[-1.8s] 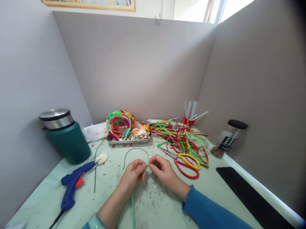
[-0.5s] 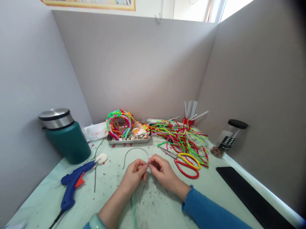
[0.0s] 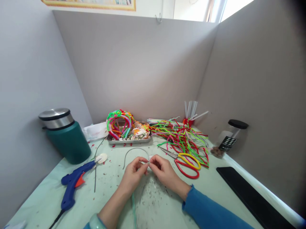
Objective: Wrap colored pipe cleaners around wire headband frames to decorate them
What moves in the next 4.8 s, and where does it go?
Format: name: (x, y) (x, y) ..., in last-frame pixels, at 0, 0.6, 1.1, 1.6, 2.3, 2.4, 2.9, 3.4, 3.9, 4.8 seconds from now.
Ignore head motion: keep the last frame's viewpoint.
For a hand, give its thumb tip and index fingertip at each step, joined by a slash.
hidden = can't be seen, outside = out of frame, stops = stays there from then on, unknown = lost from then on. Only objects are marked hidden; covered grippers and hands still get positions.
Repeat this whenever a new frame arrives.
mint green pipe cleaner: (133, 201) (133, 202) (133, 202) (133, 202) (133, 208) (133, 208) (133, 211) (134, 206) (135, 202) (134, 202)
left hand: (149, 164)/(148, 163) (147, 163)/(147, 169) (150, 165)/(148, 170) (148, 167)/(148, 173) (148, 170)/(150, 171) (147, 170)/(150, 171) (147, 172)/(150, 173) (148, 167)/(150, 170) stops
right hand: (151, 164)/(151, 166) (151, 165)/(148, 164) (153, 164)/(150, 165) (154, 168)/(151, 169) (154, 169)/(152, 171) (154, 169)/(152, 171) (156, 171)/(154, 172) (153, 166)/(153, 167) (151, 167)/(150, 167) (151, 163)/(151, 165)

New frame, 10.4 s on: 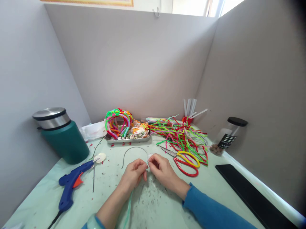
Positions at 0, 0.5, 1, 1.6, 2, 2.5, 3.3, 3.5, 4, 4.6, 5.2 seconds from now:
mint green pipe cleaner: (130, 200) (130, 201) (131, 201) (130, 201) (132, 200) (132, 198) (132, 190) (133, 191) (135, 197) (134, 200) (151, 164)
left hand: (149, 163)/(146, 169) (151, 164)/(148, 169) (149, 162)/(148, 168) (150, 165)/(148, 170) (152, 166)/(150, 172) (153, 167)/(150, 174) (148, 163)/(143, 172) (151, 166)/(146, 173) (150, 162)/(148, 167) (148, 160)/(149, 166) (152, 165)/(155, 172)
right hand: (151, 164)/(150, 166) (151, 162)/(153, 166) (151, 163)/(147, 164) (160, 164)/(158, 156) (229, 182)/(237, 169) (236, 185)/(243, 175) (148, 164)/(148, 164) (149, 163)/(149, 164) (149, 161)/(150, 162) (151, 156)/(153, 162) (173, 138)/(174, 145)

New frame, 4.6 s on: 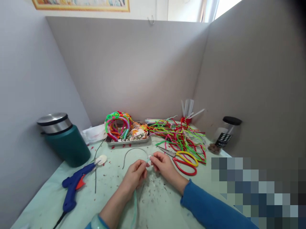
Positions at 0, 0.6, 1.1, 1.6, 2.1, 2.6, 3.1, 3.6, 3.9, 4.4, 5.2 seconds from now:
mint green pipe cleaner: (135, 198) (151, 164) (155, 163) (155, 152) (164, 145) (165, 143) (156, 180) (163, 179) (163, 175) (156, 181) (165, 182)
left hand: (148, 161)/(148, 167) (151, 165)/(155, 172) (154, 166)/(156, 173) (150, 162)/(151, 169) (150, 166)/(151, 174) (158, 175)/(154, 190) (133, 152)/(136, 155) (125, 151)/(131, 153) (126, 152)/(130, 153) (139, 157)/(141, 159) (141, 159)/(140, 165)
right hand: (150, 156)/(152, 162) (171, 139)/(172, 145) (179, 134)/(179, 139) (150, 156)/(153, 163) (157, 149)/(160, 157) (161, 146)/(163, 154) (154, 182)/(160, 187) (164, 184)/(168, 189) (163, 180)/(168, 186) (145, 171)/(146, 180) (147, 165)/(148, 172)

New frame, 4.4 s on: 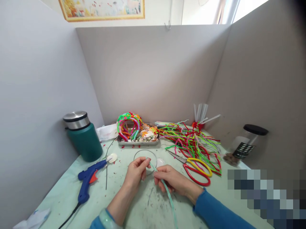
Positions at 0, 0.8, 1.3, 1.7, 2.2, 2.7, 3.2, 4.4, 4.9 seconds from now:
mint green pipe cleaner: (165, 186) (176, 188) (176, 191) (176, 192) (175, 197) (179, 196) (176, 195) (175, 191) (177, 192)
thin wire headband frame: (155, 155) (155, 155) (155, 156) (151, 148) (143, 149) (141, 180) (149, 228) (149, 221) (150, 221)
left hand: (149, 159)/(151, 161) (151, 161)/(150, 167) (141, 169)/(143, 171) (144, 165)/(148, 162) (143, 158)/(145, 149) (134, 152)/(135, 150) (153, 167)/(154, 172) (152, 164)/(153, 162) (152, 164)/(153, 161)
right hand: (154, 174)/(156, 184) (157, 168)/(157, 176) (160, 162)/(160, 168) (161, 161)/(160, 167) (156, 168)/(157, 175) (156, 170)/(157, 177) (158, 165)/(156, 164) (153, 163)/(155, 167) (154, 162)/(155, 166)

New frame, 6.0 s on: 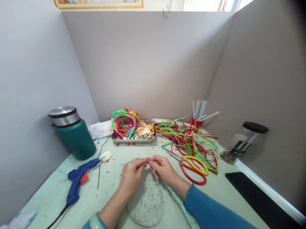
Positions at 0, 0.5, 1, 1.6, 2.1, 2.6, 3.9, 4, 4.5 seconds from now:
mint green pipe cleaner: (173, 194) (173, 194) (173, 194) (175, 193) (175, 193) (177, 190) (152, 139) (152, 137) (136, 140)
thin wire headband frame: (145, 226) (144, 223) (144, 223) (143, 227) (140, 221) (141, 221) outside stops
left hand: (146, 163)/(149, 160) (148, 159)/(146, 163) (148, 161)/(148, 161) (145, 161)/(145, 165) (145, 161)/(145, 164) (145, 162)/(146, 165) (151, 171)/(152, 173) (152, 171)/(152, 173) (148, 164)/(148, 174)
right hand: (148, 161)/(149, 166) (148, 162)/(149, 166) (149, 161)/(150, 165) (147, 165)/(148, 165) (148, 163)/(149, 167) (151, 161)/(150, 162) (151, 160)/(155, 164) (151, 160)/(155, 164) (151, 160)/(150, 163)

